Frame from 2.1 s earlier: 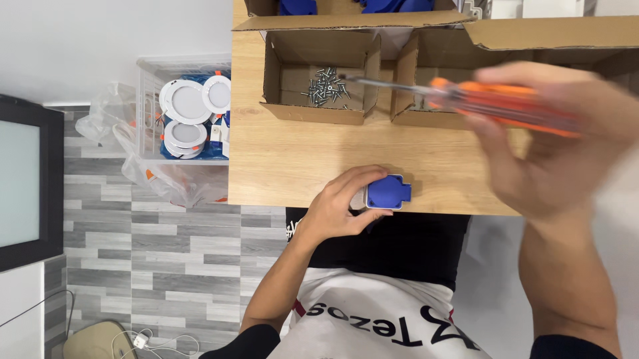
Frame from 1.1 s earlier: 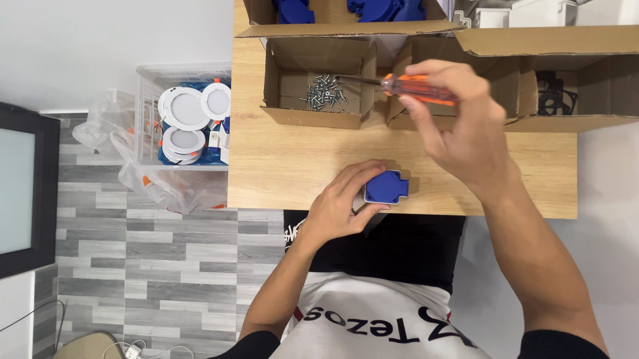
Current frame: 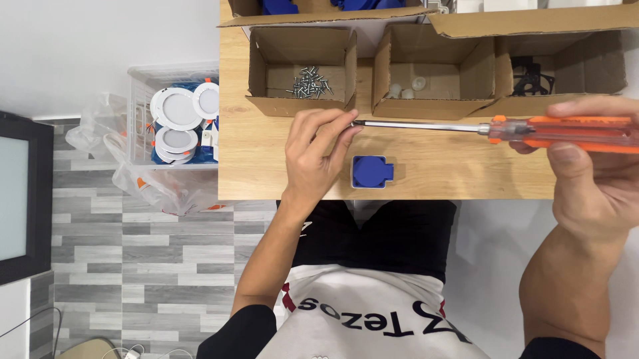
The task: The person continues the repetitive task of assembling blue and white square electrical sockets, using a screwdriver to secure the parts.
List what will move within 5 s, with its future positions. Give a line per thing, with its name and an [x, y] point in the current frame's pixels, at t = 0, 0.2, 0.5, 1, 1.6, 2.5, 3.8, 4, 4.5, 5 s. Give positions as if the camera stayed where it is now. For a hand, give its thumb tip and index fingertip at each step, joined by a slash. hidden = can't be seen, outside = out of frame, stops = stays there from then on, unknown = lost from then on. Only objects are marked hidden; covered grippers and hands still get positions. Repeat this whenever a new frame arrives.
orange-handled screwdriver: [504, 130] [504, 133] [498, 141] [497, 134] [446, 124] [453, 115] [448, 126] [453, 124] [450, 116] [453, 128]
small silver screw: [350, 124] [351, 126] [354, 129] [393, 155] [395, 154] [399, 152] [407, 146] [407, 147] [407, 149] [412, 147]
left hand: [360, 130]/[356, 117] [358, 132]/[357, 121] [358, 135]/[359, 127] [399, 178]/[393, 151] [401, 204]/[391, 162] [403, 193]/[395, 158] stops
right hand: [562, 141]/[559, 123] [559, 147]/[559, 120] [550, 162]/[603, 146] [510, 141]/[515, 89] [454, 132]/[474, 64] [395, 117]/[461, 62] [466, 130]/[431, 94] [471, 132]/[438, 100] [392, 113]/[450, 80] [466, 139]/[439, 105]

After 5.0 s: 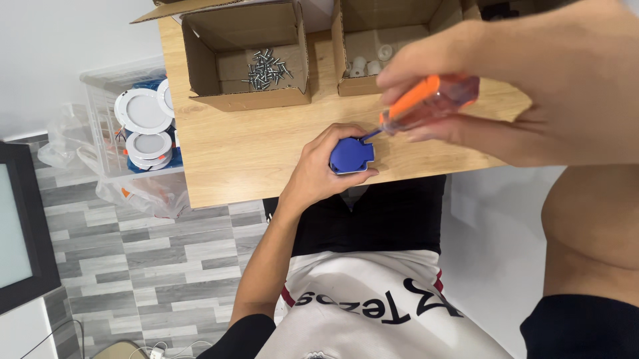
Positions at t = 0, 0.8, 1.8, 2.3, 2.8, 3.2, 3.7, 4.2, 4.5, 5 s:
orange-handled screwdriver: [404, 113] [392, 120] [383, 117] [385, 113] [387, 124] [384, 117] [372, 115] [382, 126] [384, 134] [448, 110]
right hand: [421, 123]/[385, 86] [424, 134]/[352, 103] [390, 137]/[334, 78] [348, 116]/[360, 81] [412, 132]/[343, 93] [366, 120]/[374, 96] [356, 147]/[334, 79] [377, 154]/[364, 105] [356, 140]/[378, 113] [457, 134]/[430, 119]

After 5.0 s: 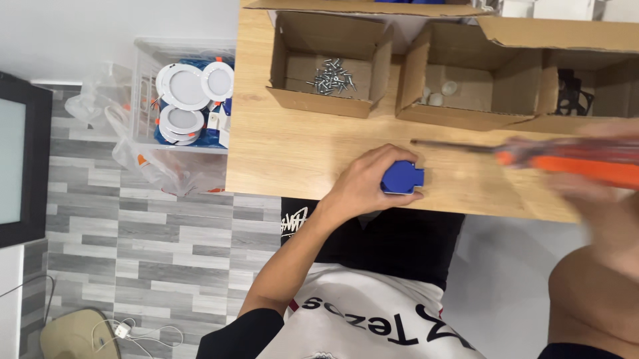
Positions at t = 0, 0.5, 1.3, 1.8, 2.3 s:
orange-handled screwdriver: [524, 156] [402, 58] [404, 61] [534, 132] [511, 206]
small silver screw: hidden hidden hidden [377, 87] [370, 161]
left hand: [423, 202]/[415, 167] [422, 203]/[416, 168] [422, 206]/[415, 169] [389, 175]/[379, 143] [380, 175]/[378, 163]
right hand: [530, 180]/[500, 160] [413, 71]/[448, 53] [414, 74]/[449, 55] [581, 158]/[618, 136] [552, 234]/[607, 231]

